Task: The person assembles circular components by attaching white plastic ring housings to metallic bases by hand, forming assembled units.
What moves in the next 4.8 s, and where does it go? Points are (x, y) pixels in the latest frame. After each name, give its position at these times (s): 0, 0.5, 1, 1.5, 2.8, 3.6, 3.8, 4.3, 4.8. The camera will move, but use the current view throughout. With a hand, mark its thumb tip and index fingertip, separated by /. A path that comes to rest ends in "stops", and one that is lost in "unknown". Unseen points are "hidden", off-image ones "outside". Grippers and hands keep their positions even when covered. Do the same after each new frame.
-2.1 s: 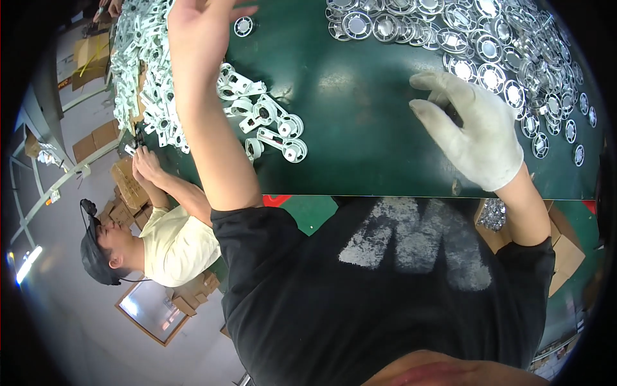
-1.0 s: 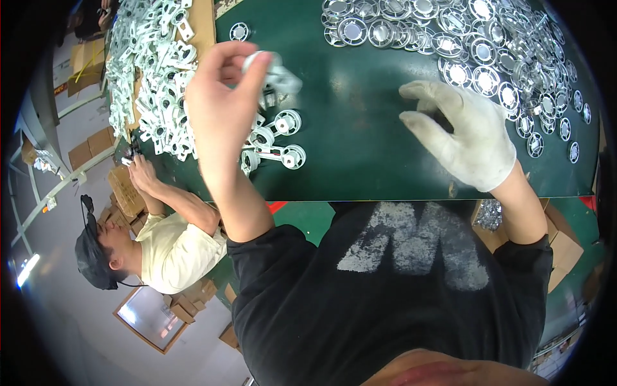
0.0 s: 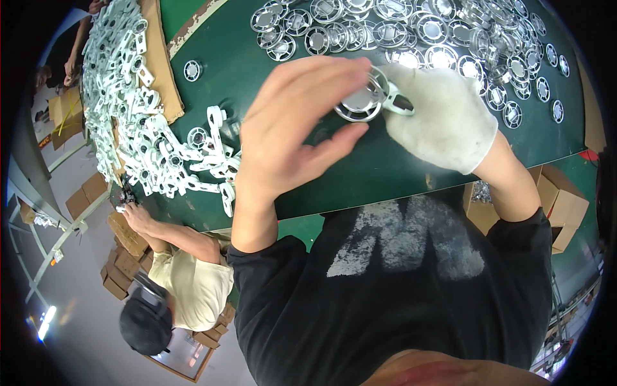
white plastic ring housing: (382, 96) (384, 101) (386, 109) (366, 94) hidden hidden hidden hidden hidden
round chrome grille cover: (359, 96) (361, 97) (363, 106) (361, 110) hidden hidden hidden hidden hidden
white plastic ring housing: (217, 127) (217, 127) (217, 127) (217, 127) (250, 94) (370, 74) (371, 73) (374, 99) (374, 99)
round chrome grille cover: (317, 41) (317, 41) (317, 41) (317, 41) (317, 41) (312, 46) (309, 67) (349, 95) (350, 95)
left hand: (346, 113)/(350, 64) (372, 123)/(370, 79) (375, 131)/(371, 96) (368, 133)/(363, 63) (248, 73)/(221, 90) (312, 61)/(306, 29) (318, 84)/(302, 43) (365, 114)/(340, 58) (371, 114)/(337, 68)
right hand: (397, 104)/(379, 78) (392, 111)/(381, 89) (383, 124)/(382, 107) (353, 126)/(360, 104) (358, 131)/(346, 82) (377, 84)/(375, 57) (388, 83)/(382, 58) (382, 98)/(373, 78) (380, 105)/(373, 78)

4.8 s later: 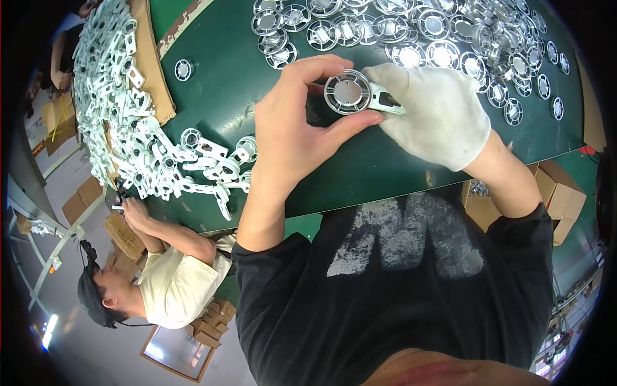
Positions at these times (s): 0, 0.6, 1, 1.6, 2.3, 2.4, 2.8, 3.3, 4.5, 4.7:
white plastic ring housing: (373, 96) (378, 97) (374, 88) (357, 94) hidden hidden hidden hidden hidden hidden
round chrome grille cover: (347, 92) (349, 96) (366, 104) (351, 107) hidden hidden hidden hidden hidden hidden
white plastic ring housing: (243, 152) (243, 152) (243, 152) (243, 152) (243, 152) (252, 154) (273, 130) (365, 79) (367, 103) (368, 108)
round chrome grille cover: (281, 55) (281, 55) (281, 55) (281, 55) (281, 55) (281, 55) (281, 55) (273, 49) (342, 100) (341, 107)
left hand: (369, 112)/(335, 64) (370, 119)/(337, 63) (371, 129)/(378, 87) (363, 110)/(361, 72) (263, 161)/(239, 139) (263, 154)/(243, 136) (268, 141)/(250, 114) (296, 83)/(282, 61) (358, 124)/(349, 75) (357, 127)/(351, 75)
right hand: (379, 102)/(371, 74) (373, 110)/(371, 75) (356, 122)/(364, 102) (352, 126)/(367, 96) (365, 119)/(364, 96) (363, 124)/(362, 99) (354, 127)/(342, 89) (365, 96)/(369, 60) (368, 106)/(369, 81) (367, 108)/(375, 91)

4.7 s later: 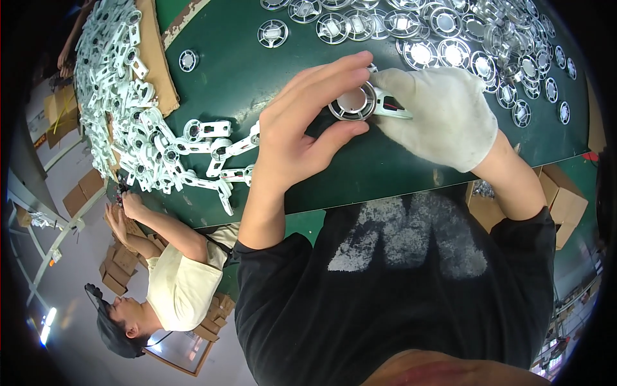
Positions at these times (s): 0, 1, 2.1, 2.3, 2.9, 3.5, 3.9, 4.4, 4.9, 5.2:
white plastic ring housing: (380, 102) (391, 118) hidden hidden hidden hidden hidden hidden hidden hidden
round chrome grille cover: (352, 100) (363, 128) hidden hidden hidden hidden hidden hidden hidden hidden
white plastic ring housing: (246, 144) (246, 144) (246, 144) (246, 144) (374, 78) (380, 85) (387, 107) (397, 118) (374, 114) (359, 98)
round chrome grille cover: (370, 69) (370, 69) (370, 69) (370, 69) (352, 91) (337, 111) (358, 102) (371, 115) (365, 126) (357, 110)
left hand: (367, 121)/(362, 68) (377, 143)/(387, 95) (178, 14)/outside (264, 93)/(253, 57) (377, 105)/(340, 54) (339, 90)/(345, 82) (378, 124)/(357, 69) (372, 130)/(374, 82) (390, 141)/(390, 91) (352, 106)/(359, 80)
right hand: (377, 103)/(386, 86) (375, 144)/(383, 144) (374, 104)/(370, 78) (374, 106)/(372, 84) (383, 87)/(374, 50) (405, 102)/(395, 93) (396, 130)/(396, 128) (384, 140)/(395, 131) (361, 136)/(374, 113) (362, 130)/(375, 101)

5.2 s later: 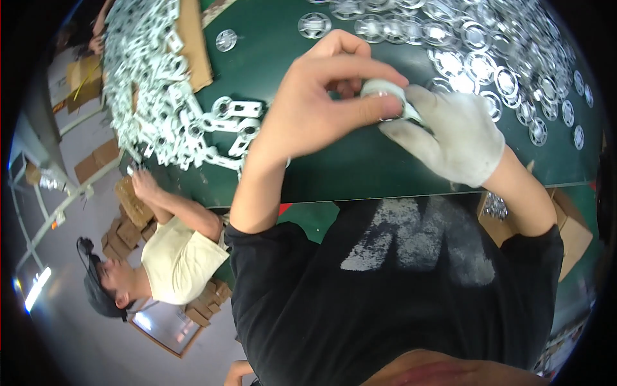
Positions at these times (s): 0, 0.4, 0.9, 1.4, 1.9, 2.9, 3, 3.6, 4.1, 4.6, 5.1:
white plastic ring housing: (236, 108) (236, 108) (249, 102) (413, 81) (413, 92) (422, 97) (424, 95) (404, 73) hidden hidden hidden
round chrome grille cover: (314, 25) (314, 25) (314, 25) (314, 25) (339, 43) (403, 101) (403, 97) (387, 82) hidden hidden hidden
white plastic ring housing: (264, 161) (264, 161) (264, 161) (264, 161) (264, 161) (264, 161) (264, 161) (264, 161) (264, 161) (309, 145) (421, 49)
left hand: (381, 105)/(391, 81) (190, 25)/(182, 25) (248, 81)/(236, 85) (340, 41)/(296, 12) (353, 60)/(336, 20) (393, 118)/(398, 84) (393, 119)/(400, 83) (385, 65)/(394, 53) (266, 116)/(253, 89) (309, 157)/(297, 133) (367, 54)/(363, 14)
right hand: (388, 128)/(403, 103) (389, 139)/(393, 118) (388, 135)/(389, 110) (414, 95)/(411, 65) (414, 108)/(409, 88) (396, 118)/(399, 119) (393, 116)/(397, 115) (389, 104)/(404, 78) (402, 102)/(400, 76) (392, 114)/(390, 84) (416, 74)/(423, 38)

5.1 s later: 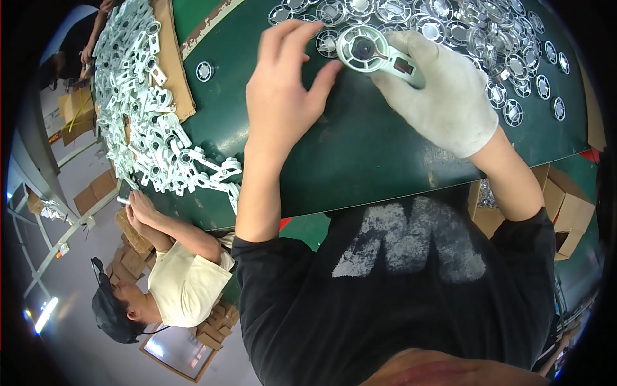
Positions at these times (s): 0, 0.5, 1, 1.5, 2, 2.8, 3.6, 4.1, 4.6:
white plastic ring housing: (376, 54) (380, 60) (381, 89) (385, 97) (367, 111) hidden hidden hidden hidden
round chrome grille cover: (329, 43) (312, 56) (358, 85) (364, 110) (364, 123) hidden hidden hidden hidden
white plastic ring housing: (226, 171) (226, 171) (226, 171) (226, 171) (226, 171) hidden (301, 120) (327, 37) (388, 35)
left hand: (334, 67)/(325, 30) (329, 66)/(315, 35) (369, 106)/(357, 63) (363, 119)/(374, 88) (382, 134)/(386, 96) (233, 158)/(216, 139) (256, 123)/(256, 80) (357, 120)/(359, 95) (363, 114)/(359, 84)
right hand: (380, 78)/(383, 43) (390, 75)/(392, 49) (387, 96)/(382, 71) (364, 118)/(371, 111) (367, 122)/(377, 108) (371, 115)/(366, 93) (334, 128)/(329, 96) (352, 82)/(335, 45) (391, 66)/(392, 40)

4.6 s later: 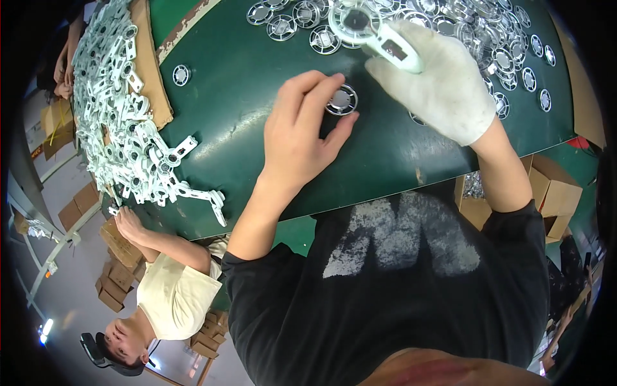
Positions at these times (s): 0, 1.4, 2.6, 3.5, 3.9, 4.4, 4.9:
white plastic ring housing: (371, 31) (368, 109) outside hidden hidden hidden hidden
round chrome grille cover: (340, 99) (336, 105) outside hidden hidden hidden hidden
white plastic ring housing: (212, 200) (212, 200) hidden (240, 160) (389, 44) (347, 69) (350, 106)
round chrome grille cover: hidden hidden hidden hidden (320, 43) (285, 88) (344, 92)
left hand: (345, 113)/(340, 82) (347, 125)/(331, 78) (170, 27)/(176, 14) (257, 148)/(245, 146) (340, 51)/(327, 29) (294, 61)/(307, 59) (355, 110)/(343, 57)
right hand: (374, 63)/(374, 36) (367, 136)/(377, 134) (344, 125)/(341, 104) (346, 138)/(341, 113) (379, 58)/(368, 34) (360, 101)/(376, 115) (365, 136)/(399, 145)

